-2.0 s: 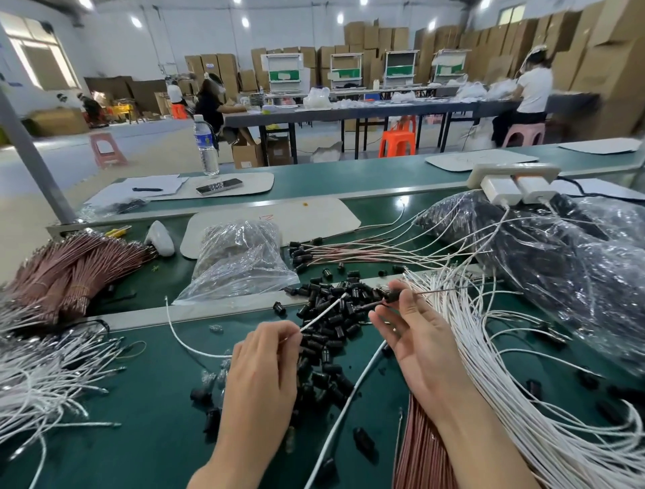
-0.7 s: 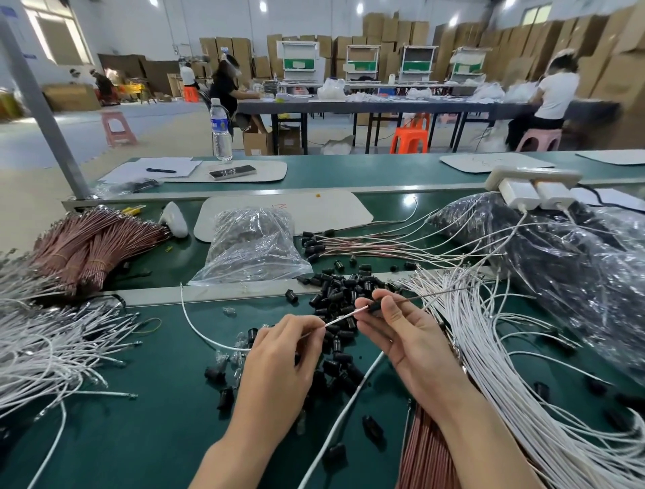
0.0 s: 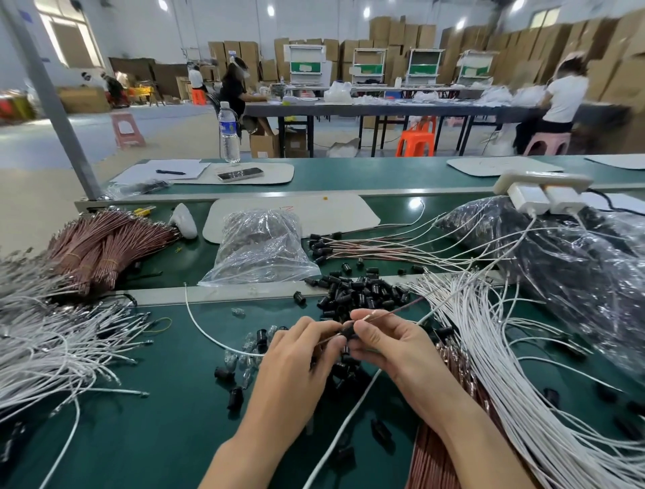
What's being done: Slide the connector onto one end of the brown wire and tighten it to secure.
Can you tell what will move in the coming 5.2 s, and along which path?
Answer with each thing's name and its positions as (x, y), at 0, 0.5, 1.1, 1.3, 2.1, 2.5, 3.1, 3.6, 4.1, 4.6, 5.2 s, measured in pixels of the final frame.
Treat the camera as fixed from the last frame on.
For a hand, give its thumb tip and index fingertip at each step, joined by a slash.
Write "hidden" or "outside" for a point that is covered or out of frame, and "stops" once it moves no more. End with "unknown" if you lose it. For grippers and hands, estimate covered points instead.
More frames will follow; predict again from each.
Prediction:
black connector sleeve: (349, 329) (346, 330) (317, 318) (287, 308) (285, 296) (345, 318) (342, 325) (345, 327) (343, 329) (348, 330) (352, 326)
brown wire: (378, 318) (385, 320) (370, 311) (338, 301) (350, 272) (421, 319) (418, 320) (409, 314) (411, 314) (413, 321) (408, 313)
white wire: (260, 355) (261, 353) (325, 315) (380, 293) (388, 263) (426, 312) (422, 301) (409, 275) (394, 263) stops
left hand: (342, 338)/(343, 325) (339, 340)/(343, 320) (307, 329)/(313, 312) (280, 318)/(285, 303) (278, 307)/(285, 299) (324, 329)/(329, 316) (322, 334)/(329, 322) (319, 330)/(324, 329) (324, 332)/(331, 338) stops
right hand: (357, 324)/(347, 314) (353, 323)/(349, 322) (448, 284)/(438, 292) (484, 284)/(473, 288) (362, 308)/(346, 291) (360, 306)/(347, 297) (360, 310)/(341, 308) (360, 311)/(342, 310) (356, 313)/(339, 309) (335, 335)/(329, 324) (332, 336)/(334, 316)

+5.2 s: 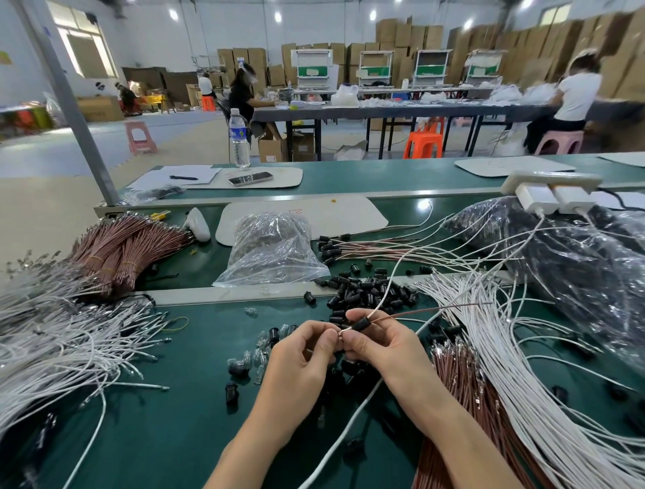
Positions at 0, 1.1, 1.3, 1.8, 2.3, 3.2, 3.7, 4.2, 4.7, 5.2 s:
black connector sleeve: (361, 324) (363, 321) (362, 323) (379, 314) (383, 314) (379, 319) (375, 321) stops
brown wire: (415, 312) (417, 307) (418, 307) (428, 306) (430, 307) (415, 316) stops
white wire: (398, 263) (400, 260) (400, 260) (406, 261) (409, 262) (403, 273) (398, 277) (397, 278) (408, 287) (409, 284)
small transparent connector: hidden hidden hidden hidden (284, 329) (339, 326) (345, 330) stops
left hand: (333, 333)/(343, 336) (337, 331)/(344, 337) (337, 330)/(343, 338) (282, 332)/(282, 318) (281, 319)/(290, 320) (336, 331)/(338, 322) (341, 336)/(342, 329) (341, 338)/(341, 333) (343, 342)/(342, 334) (339, 337)/(343, 329)
right hand: (342, 333)/(344, 315) (345, 331)/(347, 314) (342, 333)/(344, 314) (358, 324)/(360, 307) (362, 322)/(364, 306) (360, 326)/(361, 312) (357, 329)/(359, 313) stops

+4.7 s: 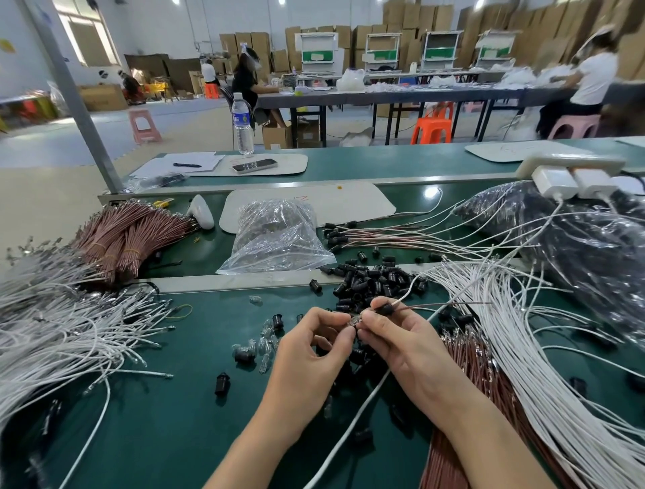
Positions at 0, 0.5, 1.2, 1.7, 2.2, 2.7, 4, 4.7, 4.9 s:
black connector sleeve: (384, 310) (384, 308) (381, 311) (379, 312) (383, 312) (373, 309) (334, 328) (324, 317) (320, 317)
brown wire: (423, 305) (424, 303) (419, 306) (420, 305) (420, 306) (415, 306) (401, 312) (394, 312) (393, 315)
white wire: (420, 272) (422, 270) (422, 273) (422, 273) (427, 274) (425, 275) (421, 280) (425, 303) (424, 307)
left hand: (352, 330)/(351, 322) (348, 324)/(352, 316) (351, 330)/(353, 314) (350, 333)/(350, 321) (354, 330)/(350, 319) (347, 324)/(343, 316) (353, 325)/(349, 312) (341, 316)/(336, 312) (334, 312)/(331, 316)
right hand: (367, 317)/(368, 304) (365, 317)/(369, 303) (363, 320)/(364, 308) (363, 320)/(360, 306) (365, 319)/(366, 305) (382, 296)/(357, 295) (351, 326)/(343, 310) (359, 314)/(350, 301) (354, 315)/(342, 307)

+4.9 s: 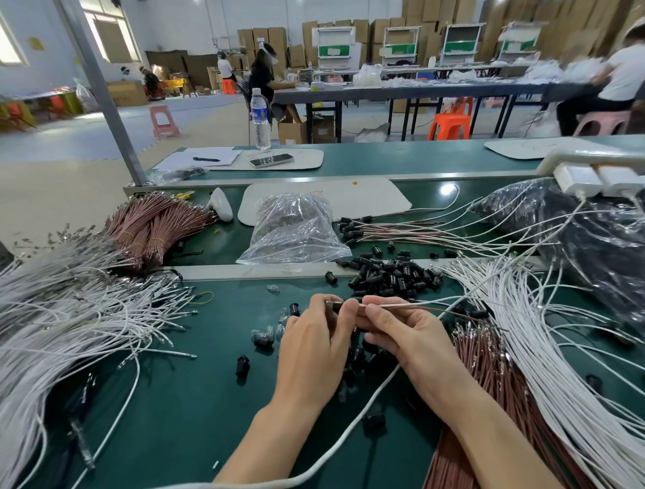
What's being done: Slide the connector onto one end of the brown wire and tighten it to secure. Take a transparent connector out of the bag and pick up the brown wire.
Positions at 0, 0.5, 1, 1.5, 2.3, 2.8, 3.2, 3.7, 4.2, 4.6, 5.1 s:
black connector sleeve: (337, 307) (334, 310) (315, 300) (283, 285) (322, 193) hidden hidden hidden hidden hidden hidden
brown wire: (408, 307) (401, 311) (390, 300) (359, 292) (381, 187) hidden hidden hidden hidden hidden hidden
white wire: (438, 299) (431, 300) (420, 293) (390, 280) (413, 182) hidden hidden hidden hidden hidden hidden
left hand: (350, 302)/(346, 306) (347, 302)/(344, 321) (329, 290)/(334, 310) (291, 289)/(298, 279) (328, 188)/(335, 195) (290, 273)/(293, 262) (300, 262)/(307, 253) (311, 236)/(309, 236) (320, 245)/(316, 253) (320, 240)/(314, 249) (309, 286)/(292, 292)
right hand: (370, 305)/(358, 297) (368, 309)/(362, 305) (376, 295)/(364, 294) (415, 285)/(406, 275) (460, 157)/(458, 146) (344, 238)/(333, 223) (312, 259)/(305, 249) (322, 253)/(324, 234) (332, 253)/(315, 247) (335, 250)/(320, 232) (337, 269)/(325, 257)

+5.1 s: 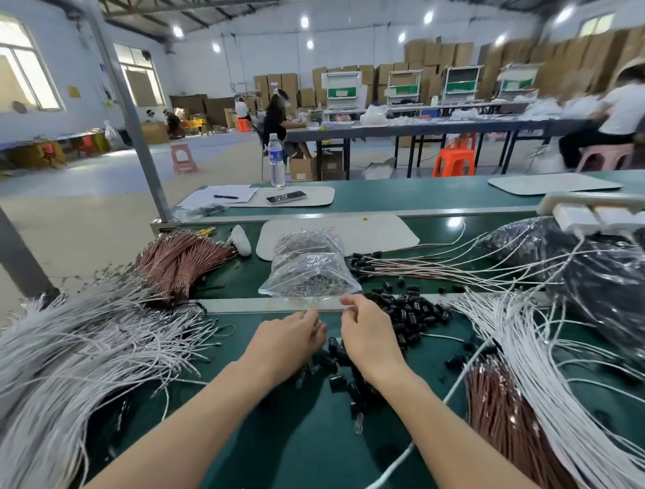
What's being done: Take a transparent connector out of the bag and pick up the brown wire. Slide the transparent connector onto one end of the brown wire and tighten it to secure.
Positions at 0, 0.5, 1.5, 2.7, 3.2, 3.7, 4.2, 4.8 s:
handful of transparent connectors: (302, 351) (306, 356) (271, 364) stops
brown wire: hidden hidden hidden (322, 317) (318, 334) (325, 336) (340, 335) (342, 333)
black connector sleeve: hidden hidden hidden hidden hidden (393, 371) (431, 325) (428, 323)
left hand: (324, 322)/(309, 328) (333, 337)/(316, 330) (484, 400)/(459, 406) (317, 312)/(324, 314) (327, 329)/(342, 331) (336, 335)/(342, 330) (346, 339)/(353, 330) (349, 339)/(356, 329)
right hand: (351, 306)/(339, 295) (389, 328)/(370, 322) (530, 318)/(513, 298) (400, 329)/(392, 318) (394, 368)/(391, 371) (394, 367)/(381, 355) (441, 327)/(428, 317) (433, 329)/(425, 318)

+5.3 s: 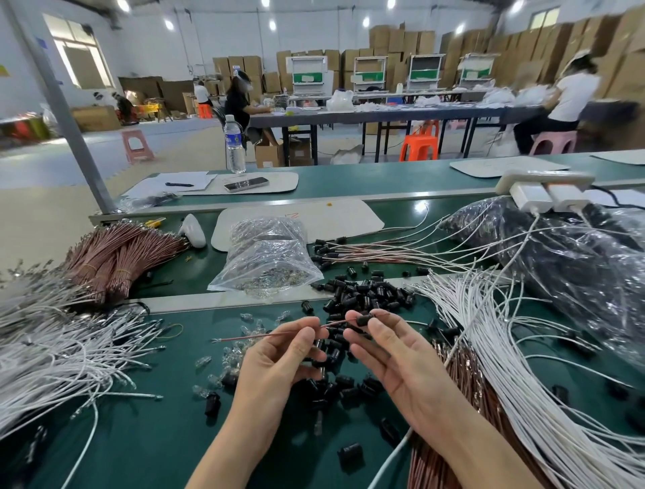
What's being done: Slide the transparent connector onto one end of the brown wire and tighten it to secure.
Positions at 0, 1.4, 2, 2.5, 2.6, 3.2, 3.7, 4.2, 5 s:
brown wire: (317, 328) (501, 288) (497, 290) (469, 291) (462, 289) (430, 296) (425, 306) (414, 315) (385, 332)
black connector sleeve: (365, 320) (504, 291) (476, 291) (450, 297) (441, 297) (414, 306) (409, 316) (397, 323) (369, 342)
white wire: hidden hidden (328, 308) (264, 327) (266, 327) (277, 332) (275, 334) (267, 343) (276, 353)
left hand: (311, 334)/(319, 320) (406, 307)/(404, 301) (204, 235)/(199, 236) (337, 330)/(336, 315) (335, 327)/(335, 319) (341, 349)/(343, 339) (340, 348)/(341, 338) (336, 346)/(334, 347) (351, 354)/(344, 359)
right hand: (371, 325)/(363, 311) (513, 293)/(503, 284) (487, 294)/(479, 283) (453, 303)/(454, 288) (445, 303)/(445, 287) (420, 309)/(413, 294) (415, 310)/(409, 305) (401, 318)/(399, 312) (368, 337)/(370, 331)

